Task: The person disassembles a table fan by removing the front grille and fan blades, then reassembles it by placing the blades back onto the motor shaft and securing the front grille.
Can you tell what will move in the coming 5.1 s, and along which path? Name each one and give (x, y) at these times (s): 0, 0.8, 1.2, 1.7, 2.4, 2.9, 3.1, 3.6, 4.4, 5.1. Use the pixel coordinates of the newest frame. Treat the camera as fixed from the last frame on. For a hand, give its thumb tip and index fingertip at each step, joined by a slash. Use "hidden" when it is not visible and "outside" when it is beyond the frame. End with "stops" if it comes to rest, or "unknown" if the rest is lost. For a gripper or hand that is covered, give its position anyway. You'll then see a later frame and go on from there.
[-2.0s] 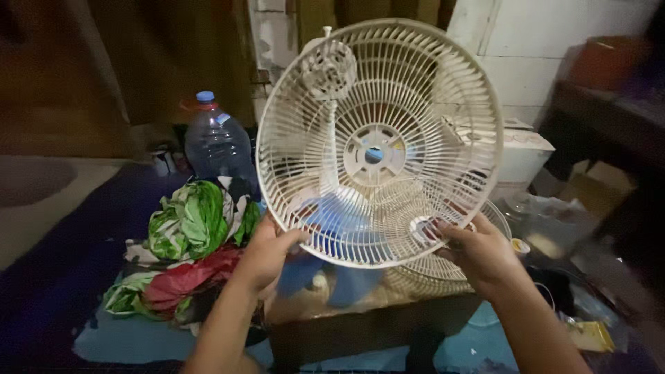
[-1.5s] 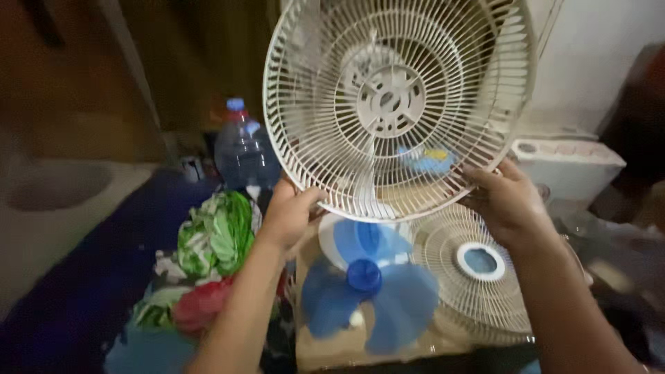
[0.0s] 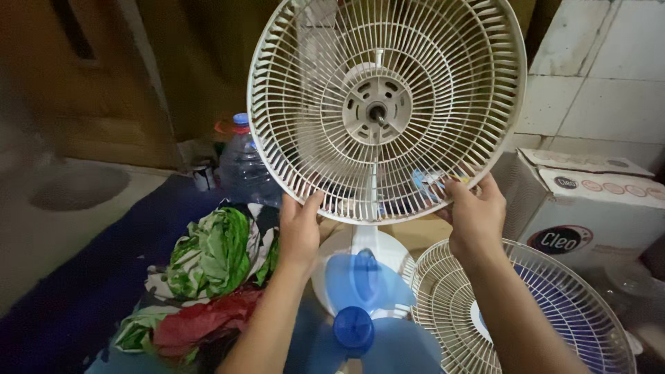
white plastic lock nut: hidden hidden (465, 185) (439, 230) (390, 114) (387, 110) (385, 106) (383, 108) (381, 105) (381, 103)
left hand: (318, 196)/(310, 176) (383, 224)/(366, 211) (395, 181)/(369, 124) (394, 180)/(366, 121) (364, 141)/(378, 126) (374, 117)/(370, 122) (367, 115)/(363, 119) (369, 117)/(359, 122) stops
right hand: (450, 184)/(456, 166) (445, 177)/(450, 163) (447, 170)/(448, 169) (448, 211)/(428, 203) (381, 137)/(401, 91) (382, 130)/(390, 87) (385, 127)/(388, 86) (383, 127)/(392, 88) (390, 130)/(399, 94) (391, 131)/(410, 90)

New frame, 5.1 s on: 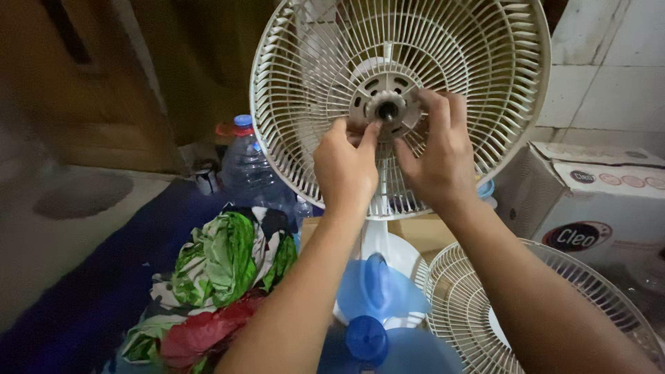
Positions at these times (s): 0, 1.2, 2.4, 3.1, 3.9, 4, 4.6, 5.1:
left hand: (377, 124)/(363, 131) (371, 124)/(359, 127) (346, 225)/(318, 219) (384, 209)/(378, 197) (307, 207)/(276, 196) (332, 187)/(307, 154) (374, 174)/(345, 117) (376, 175)/(356, 125)
right hand: (399, 139)/(420, 93) (422, 148)/(420, 102) (378, 133)/(398, 104) (371, 109)/(408, 85) (369, 116)/(401, 86) (362, 125)/(400, 80) (362, 129)/(410, 95) (364, 115)/(406, 86)

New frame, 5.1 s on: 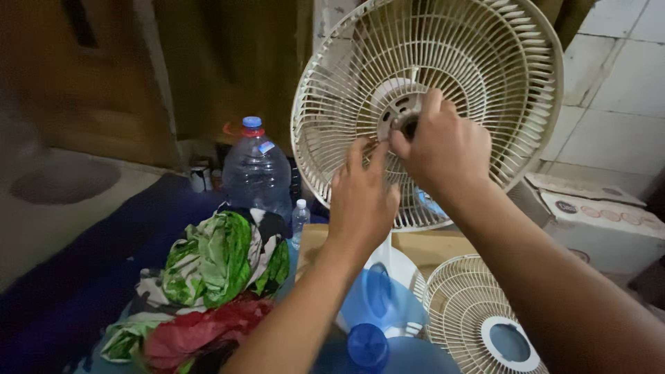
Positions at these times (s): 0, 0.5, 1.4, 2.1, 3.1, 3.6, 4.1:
white plastic lock nut: (407, 126) (409, 125) (404, 123) (405, 126) (407, 121) (406, 131) (392, 121)
left hand: (395, 189)/(382, 140) (391, 192)/(380, 140) (394, 189)/(374, 138) (402, 195)/(376, 138) (403, 194)/(375, 133) (393, 221)/(376, 151) (392, 258)/(394, 207)
right hand: (390, 132)/(431, 109) (391, 126)/(435, 131) (383, 132)/(439, 125) (387, 128)/(429, 129) (386, 123)/(432, 121) (403, 152)/(434, 125) (433, 236)/(442, 199)

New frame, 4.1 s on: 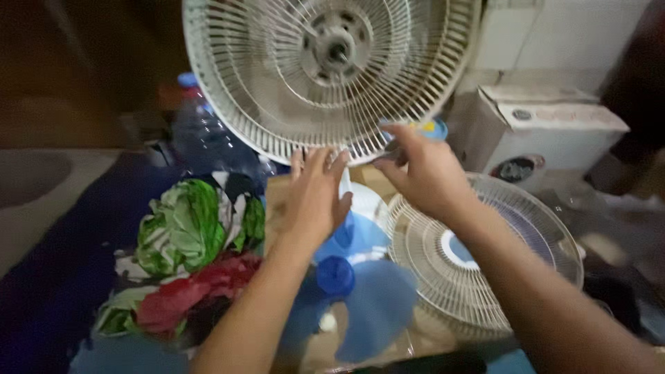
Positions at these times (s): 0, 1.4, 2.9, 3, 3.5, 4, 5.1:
blue three-blade fan propeller: (335, 276) (335, 276) (343, 277) (349, 255) (305, 233) (316, 240) (279, 171)
left hand: (350, 196)/(343, 147) (346, 353)/(338, 322) (270, 318)/(220, 266) (260, 315)/(247, 266) (328, 257)/(339, 256) (319, 244)/(302, 232) (292, 201)/(234, 135)
right hand: (380, 167)/(385, 129) (468, 315)/(465, 296) (434, 293)/(427, 269) (437, 281)/(429, 257) (387, 262)/(381, 239) (329, 99)/(334, 70) (313, 81)/(324, 72)

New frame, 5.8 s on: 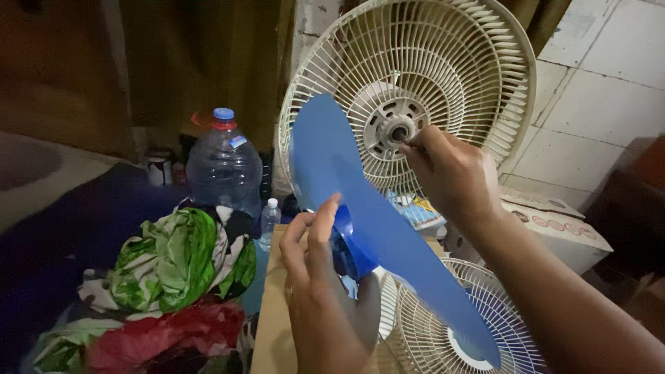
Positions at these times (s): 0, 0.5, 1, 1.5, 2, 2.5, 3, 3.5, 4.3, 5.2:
blue three-blade fan propeller: (355, 241) (359, 245) (373, 263) (448, 290) (528, 306) (516, 297) (526, 306) (539, 278) (464, 260) (443, 244)
left hand: (367, 274)/(327, 192) (370, 273)/(333, 190) (390, 297)/(342, 209) (459, 338)/(424, 233) outside/(527, 274) (506, 332)/(481, 285) (520, 356)/(502, 307) outside/(457, 313) (343, 344)/(398, 273) (323, 303)/(373, 250)
right hand: (400, 150)/(420, 150) (402, 151)/(420, 149) (431, 248)/(431, 242) (503, 315)/(491, 304) (390, 350)/(384, 340) (546, 306)/(540, 299) (559, 337)/(561, 298) (539, 310)/(555, 260) (545, 289)/(636, 260) (553, 299)/(548, 276)

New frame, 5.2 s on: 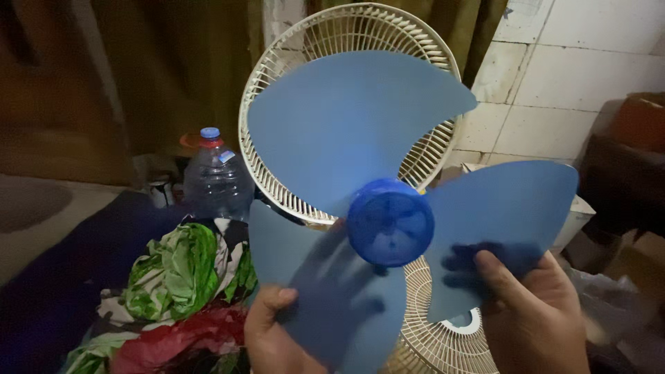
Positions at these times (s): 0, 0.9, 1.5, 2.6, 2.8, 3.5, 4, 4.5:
blue three-blade fan propeller: (390, 223) (300, 232) (286, 230) (261, 229) (263, 229) (280, 225) (339, 200) (374, 162)
left hand: (285, 288)/(333, 238) (334, 257)/(257, 223) (299, 245)/(266, 224) (230, 241)/(234, 228) (225, 240)/(234, 227) (305, 270)/(242, 215) (359, 236)/(327, 182) (396, 193)/(375, 138)
right hand: (489, 257)/(487, 238) (397, 311)/(379, 278) (352, 311)/(346, 294) (372, 304)/(359, 279) (377, 306)/(363, 273) (372, 287)/(360, 256) (395, 247)/(390, 233) (404, 218)/(399, 208)

